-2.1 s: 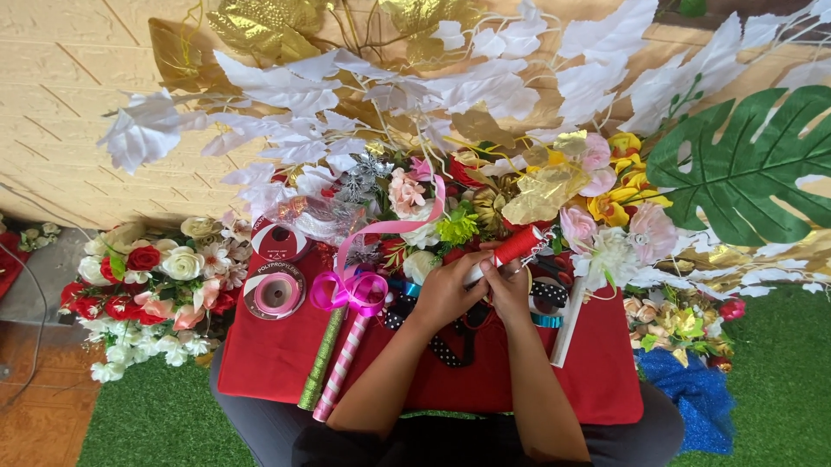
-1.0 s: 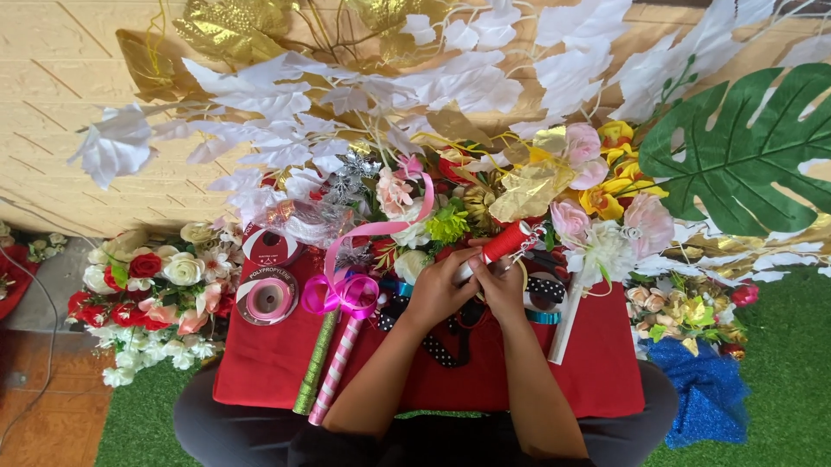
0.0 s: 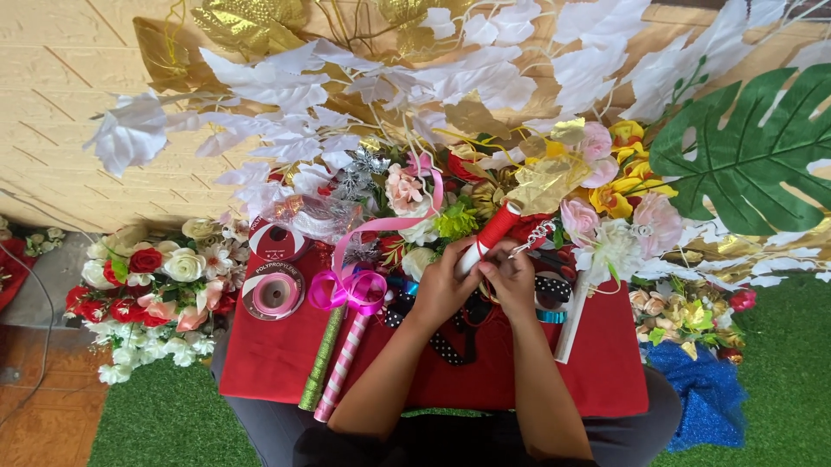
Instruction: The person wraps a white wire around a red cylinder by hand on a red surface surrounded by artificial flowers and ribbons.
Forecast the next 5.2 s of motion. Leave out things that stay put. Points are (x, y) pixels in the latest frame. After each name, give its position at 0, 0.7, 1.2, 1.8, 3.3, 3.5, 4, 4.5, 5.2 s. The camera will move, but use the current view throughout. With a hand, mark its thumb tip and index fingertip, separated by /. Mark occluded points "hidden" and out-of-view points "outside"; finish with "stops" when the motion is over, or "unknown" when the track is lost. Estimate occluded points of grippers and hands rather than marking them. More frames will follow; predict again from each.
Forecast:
right hand: (482, 260)/(491, 248) (493, 251)/(497, 253) stops

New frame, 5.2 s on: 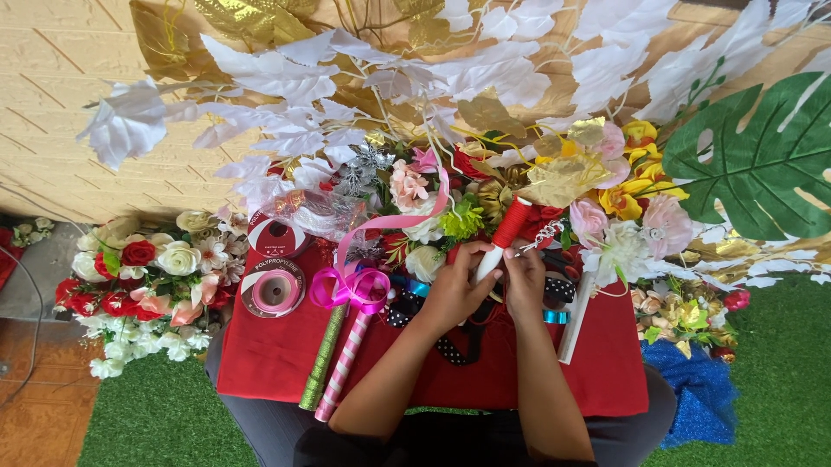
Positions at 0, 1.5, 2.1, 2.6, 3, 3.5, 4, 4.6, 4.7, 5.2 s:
left hand: (497, 275)/(491, 247) (486, 266)/(493, 236) (492, 263)/(488, 241) (485, 260)/(483, 238) (494, 272)/(483, 241) (492, 265)/(485, 234) (476, 254)/(484, 228) (488, 260)/(488, 233) stops

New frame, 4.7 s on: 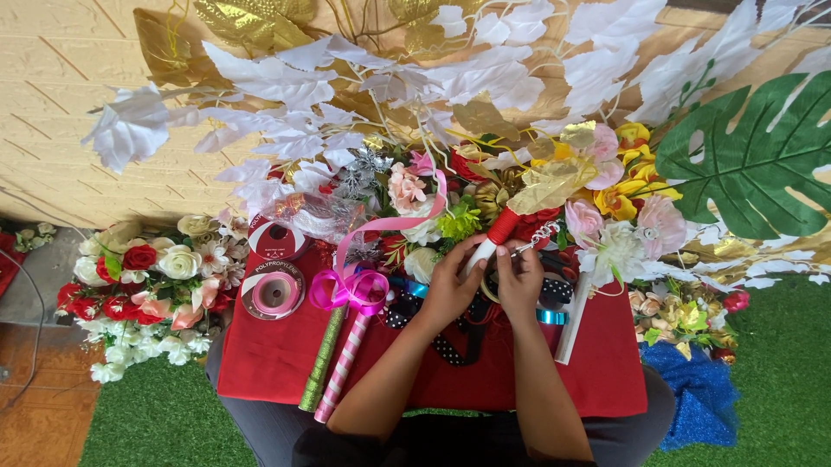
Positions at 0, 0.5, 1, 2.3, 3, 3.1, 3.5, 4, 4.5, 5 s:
left hand: (486, 261)/(487, 236) (481, 261)/(486, 240) (491, 268)/(482, 240) (490, 264)/(480, 236) (475, 254)/(481, 234) (475, 255)/(480, 234) (470, 254)/(476, 235) (485, 262)/(479, 236) stops

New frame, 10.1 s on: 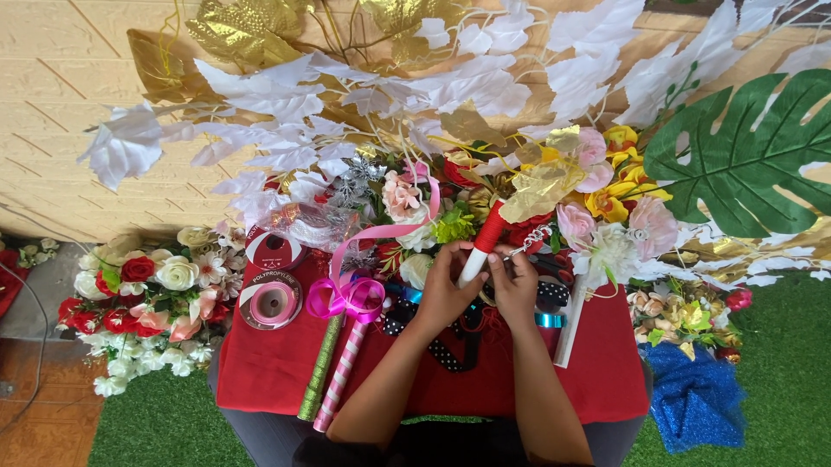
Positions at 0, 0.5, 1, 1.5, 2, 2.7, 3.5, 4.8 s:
left hand: (487, 277)/(471, 247) (478, 263)/(481, 238) (473, 262)/(474, 247) (485, 272)/(479, 245) (480, 269)/(470, 246) (482, 267)/(478, 244) (476, 261)/(475, 241) (483, 268)/(475, 241)

